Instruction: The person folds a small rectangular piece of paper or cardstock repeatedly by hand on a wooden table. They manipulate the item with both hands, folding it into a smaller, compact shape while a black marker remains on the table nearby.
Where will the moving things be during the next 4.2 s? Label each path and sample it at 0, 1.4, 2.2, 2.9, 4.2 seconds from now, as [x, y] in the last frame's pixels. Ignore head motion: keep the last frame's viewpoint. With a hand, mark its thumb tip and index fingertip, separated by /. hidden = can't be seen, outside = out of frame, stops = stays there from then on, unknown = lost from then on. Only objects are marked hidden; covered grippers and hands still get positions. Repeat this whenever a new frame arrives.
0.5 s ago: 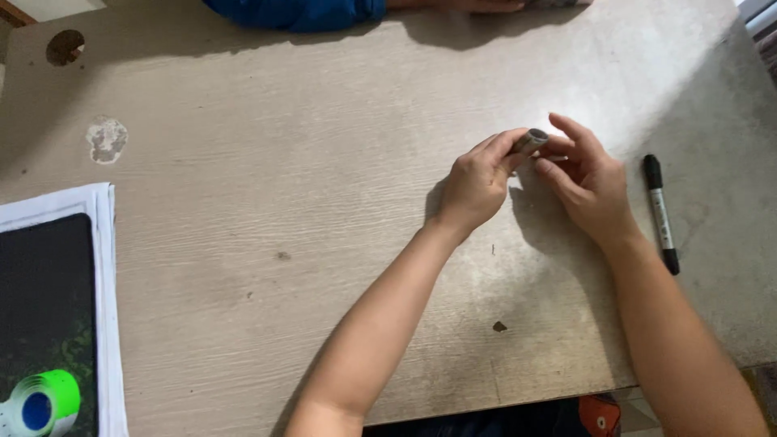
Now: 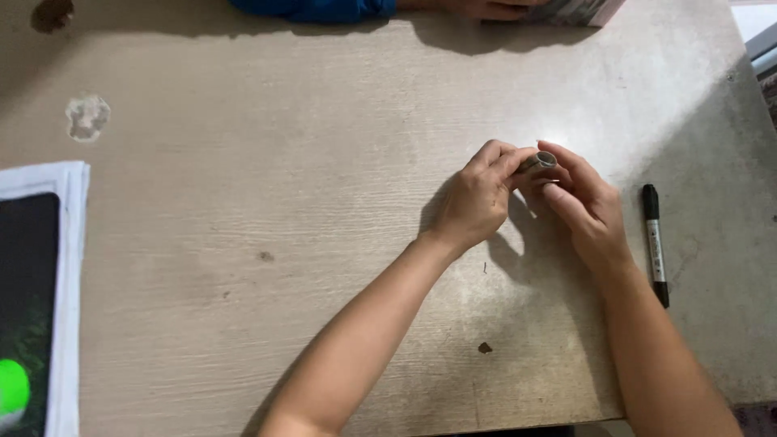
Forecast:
small rolled brown paper: [538, 164] [532, 171] [519, 172] [515, 172] [523, 177]
left hand: [508, 177]/[536, 153] [532, 182]/[532, 164] [536, 181]/[524, 164] [527, 170]/[522, 160] [536, 188]/[530, 180]
right hand: [548, 186]/[544, 147] [549, 187]/[532, 154] [530, 196]/[527, 154] [524, 207]/[527, 155] [500, 218]/[528, 152]

